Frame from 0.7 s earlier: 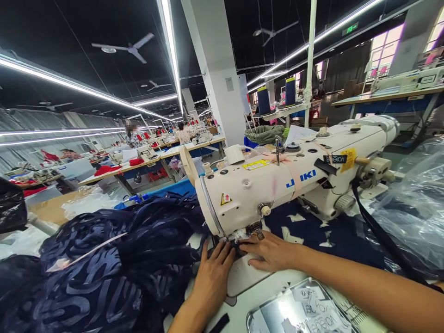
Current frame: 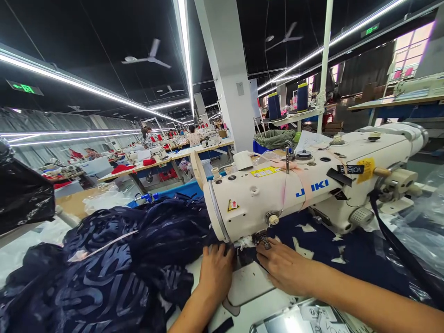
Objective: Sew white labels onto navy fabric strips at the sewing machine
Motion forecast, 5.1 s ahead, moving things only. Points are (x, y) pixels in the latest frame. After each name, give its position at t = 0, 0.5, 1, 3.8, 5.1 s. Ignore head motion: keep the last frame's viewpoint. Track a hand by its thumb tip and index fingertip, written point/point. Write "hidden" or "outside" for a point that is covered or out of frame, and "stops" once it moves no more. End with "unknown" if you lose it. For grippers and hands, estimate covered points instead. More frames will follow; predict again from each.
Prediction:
navy garment strap: (239, 254) (240, 255) (241, 256) (239, 257) (231, 257)
right hand: (268, 273)/(259, 262) (266, 265)/(264, 270) (267, 267)/(261, 272) (260, 245)/(263, 250) (261, 252)/(257, 253)

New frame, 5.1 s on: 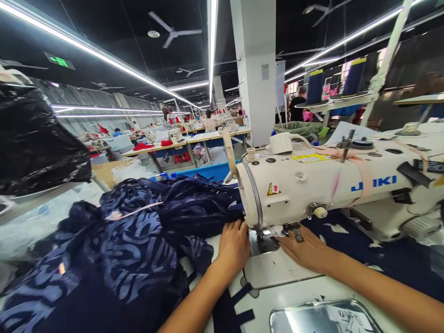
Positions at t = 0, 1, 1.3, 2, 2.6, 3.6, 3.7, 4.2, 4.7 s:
navy garment strap: (239, 296) (254, 295) (259, 295) (265, 262) (259, 266) (241, 259) (252, 236) (264, 252) (260, 257)
small white label: hidden hidden hidden (335, 275) (271, 267) hidden hidden hidden hidden
small navy fabric piece: hidden hidden hidden hidden (317, 243) (316, 237) (315, 239) (288, 250) (284, 253)
right hand: (283, 240)/(277, 240) (345, 279)/(352, 289) outside (342, 281)/(338, 287) (277, 268)/(275, 269) (324, 235)/(311, 233) (321, 232)/(308, 232) (289, 238)/(282, 228) (284, 264)/(285, 258)

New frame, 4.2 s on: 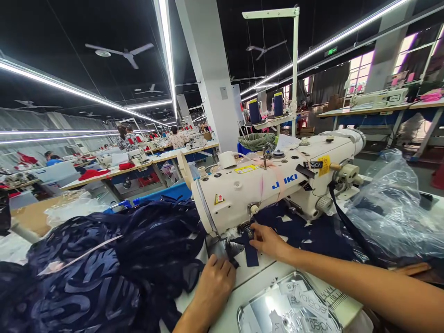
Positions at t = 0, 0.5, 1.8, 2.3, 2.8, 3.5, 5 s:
navy garment strap: (232, 260) (229, 267) (227, 268) (226, 266) (227, 266) stops
small navy fabric piece: (251, 253) (247, 256) (250, 260) (280, 235) (290, 240) hidden hidden
small navy fabric piece: hidden hidden hidden hidden (280, 223) (260, 239) (236, 251)
left hand: (227, 269)/(230, 279) (223, 271)/(226, 282) (221, 272)/(223, 284) (216, 269)/(225, 274) unknown
right hand: (252, 241)/(246, 233) (249, 266)/(250, 260) (251, 252)/(246, 260) (287, 235)/(283, 240) (285, 231)/(287, 231) (264, 242)/(253, 237) (239, 263)/(239, 263)

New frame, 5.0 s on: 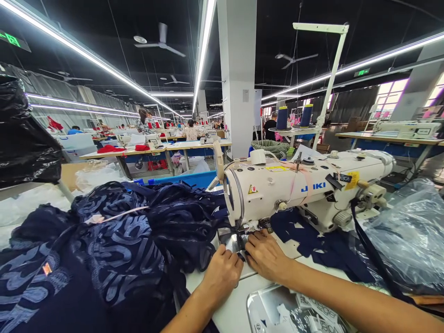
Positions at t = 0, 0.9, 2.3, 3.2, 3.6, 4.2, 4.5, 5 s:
small navy fabric piece: (248, 242) (259, 253) (249, 254) (241, 241) stops
left hand: (236, 258)/(236, 269) (234, 257)/(235, 269) (235, 259)/(234, 270) (241, 261)/(241, 268) (239, 261)/(240, 266) (234, 259)/(239, 259) (235, 260)/(239, 263) (236, 260)/(237, 271)
right hand: (249, 253)/(249, 253) (262, 249)/(250, 252) (255, 259)/(252, 256) (245, 249)/(245, 255) (247, 249)/(246, 255) (245, 249)/(246, 255) (245, 250)/(245, 256) (250, 262)/(244, 264)

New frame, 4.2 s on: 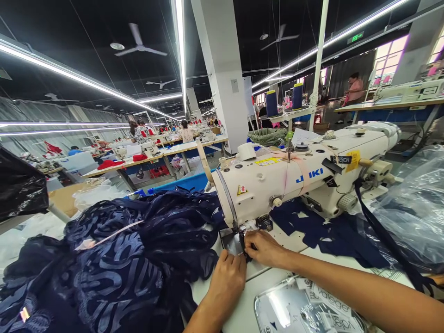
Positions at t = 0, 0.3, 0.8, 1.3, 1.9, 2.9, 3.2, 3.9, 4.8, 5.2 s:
navy garment strap: (246, 253) (246, 253) (245, 249) (246, 246) (244, 241) stops
left hand: (237, 263)/(243, 261) (239, 263)/(243, 264) (239, 263)/(242, 274) (240, 272)/(254, 274) (242, 262)/(255, 260) (244, 252)/(253, 253) (242, 256)/(250, 254) (239, 248)/(243, 251) (234, 256)/(247, 251) (231, 256)/(246, 250)
right hand: (249, 249)/(250, 256) (249, 250)/(249, 257) (255, 262)/(249, 265) (259, 252)/(249, 253) (261, 242)/(246, 243) (257, 237)/(245, 240) (257, 238)/(246, 238) (257, 245)/(247, 249) (259, 251)/(248, 249) (257, 252)/(248, 248)

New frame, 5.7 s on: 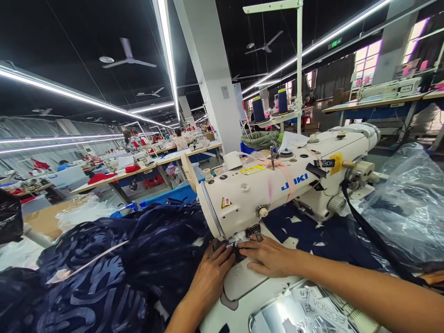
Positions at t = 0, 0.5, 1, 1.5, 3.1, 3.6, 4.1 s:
small navy fabric piece: (237, 251) (239, 253) (243, 252) (242, 253) (247, 249) hidden hidden
left hand: (221, 269)/(237, 258) (223, 260)/(225, 257) (226, 256)/(230, 247) (224, 258)/(229, 252) (227, 256)/(231, 251) (222, 256)/(231, 255) (218, 256)/(224, 248)
right hand: (249, 267)/(238, 254) (245, 253)/(240, 246) (264, 260)/(254, 261) (260, 261)/(256, 267) (263, 249)/(253, 253) unknown

